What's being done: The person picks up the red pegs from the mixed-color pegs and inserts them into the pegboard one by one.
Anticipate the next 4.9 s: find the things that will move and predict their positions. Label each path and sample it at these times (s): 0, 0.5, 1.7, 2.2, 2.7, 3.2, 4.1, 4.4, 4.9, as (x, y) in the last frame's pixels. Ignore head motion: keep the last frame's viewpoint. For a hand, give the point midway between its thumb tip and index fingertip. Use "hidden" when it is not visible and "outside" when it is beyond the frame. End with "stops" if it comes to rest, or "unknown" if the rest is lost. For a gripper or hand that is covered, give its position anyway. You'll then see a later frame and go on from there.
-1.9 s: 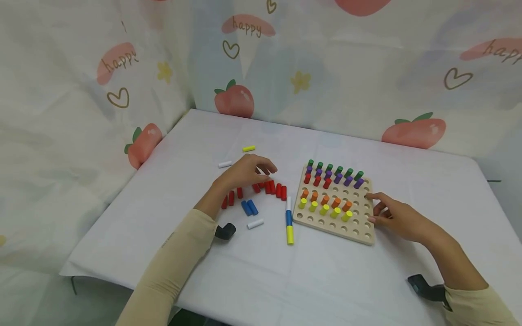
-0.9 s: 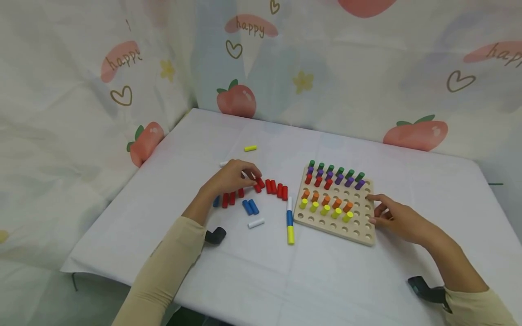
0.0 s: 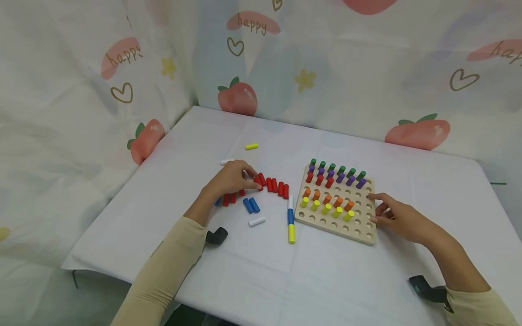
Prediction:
red peg: (258, 182) (259, 181) (265, 183) (270, 181) (274, 174) (283, 173) (305, 162) (302, 155) (301, 155)
left hand: (268, 182) (270, 182) (277, 187) (281, 183) (285, 177) (294, 175) (317, 163) (314, 158) (312, 159)

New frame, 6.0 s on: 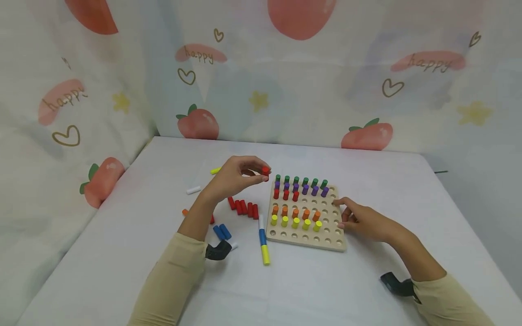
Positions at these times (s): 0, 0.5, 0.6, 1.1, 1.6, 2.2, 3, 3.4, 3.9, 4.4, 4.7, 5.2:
red peg: (266, 171) (289, 172) (292, 172) (306, 173) (306, 173) (306, 185) (306, 188) (304, 190) (305, 193) stops
left hand: (278, 174) (300, 175) (304, 175) (316, 176) (317, 177) (316, 186) (316, 189) (316, 192) (316, 195) stops

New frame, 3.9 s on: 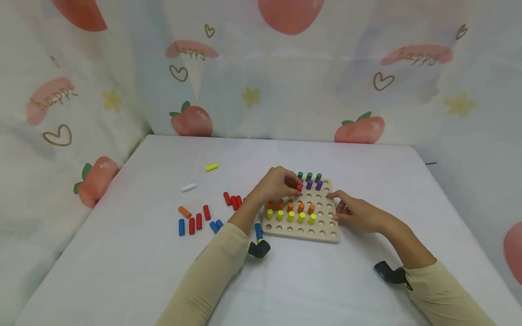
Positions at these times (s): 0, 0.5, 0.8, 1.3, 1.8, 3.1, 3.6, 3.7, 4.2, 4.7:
left hand: (310, 189) (312, 190) (312, 190) (311, 191) (312, 191) (302, 183) (281, 187) (278, 188) (253, 189) (244, 193)

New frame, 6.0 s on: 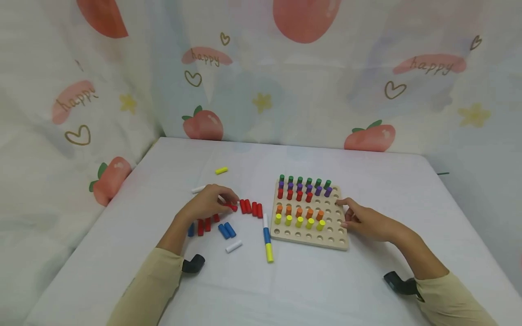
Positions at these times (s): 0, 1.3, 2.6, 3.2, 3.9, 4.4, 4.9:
red peg: (232, 206) (234, 206) (251, 187) (269, 183) (289, 182) (302, 183) (309, 185)
left hand: (245, 206) (245, 209) (261, 190) (280, 186) (299, 184) (313, 185) (319, 186)

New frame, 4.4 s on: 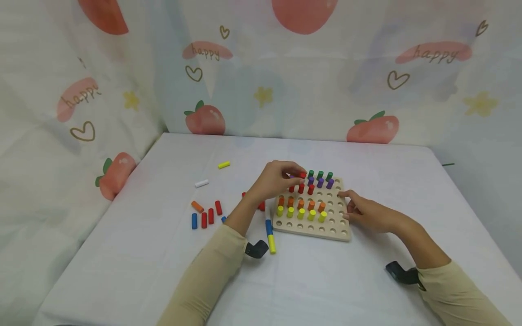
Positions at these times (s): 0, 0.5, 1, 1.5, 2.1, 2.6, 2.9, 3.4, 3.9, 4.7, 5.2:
red peg: (303, 176) (309, 177) (316, 179) (323, 181) (324, 184) (321, 184) (321, 185) stops
left hand: (314, 178) (320, 180) (328, 181) (333, 183) (333, 186) stops

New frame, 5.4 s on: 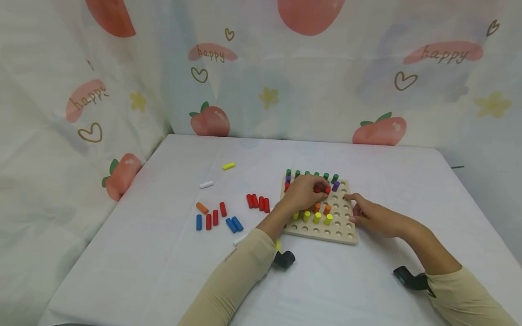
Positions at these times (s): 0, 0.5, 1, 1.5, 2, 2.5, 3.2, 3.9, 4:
yellow peg: (278, 245) (278, 245) (278, 245) (262, 244) (245, 243) (235, 242) (216, 240) (211, 240) (211, 240)
left hand: (338, 192) (337, 191) (336, 191) (322, 186) (304, 185) (288, 185) (267, 191) (259, 197) (258, 197)

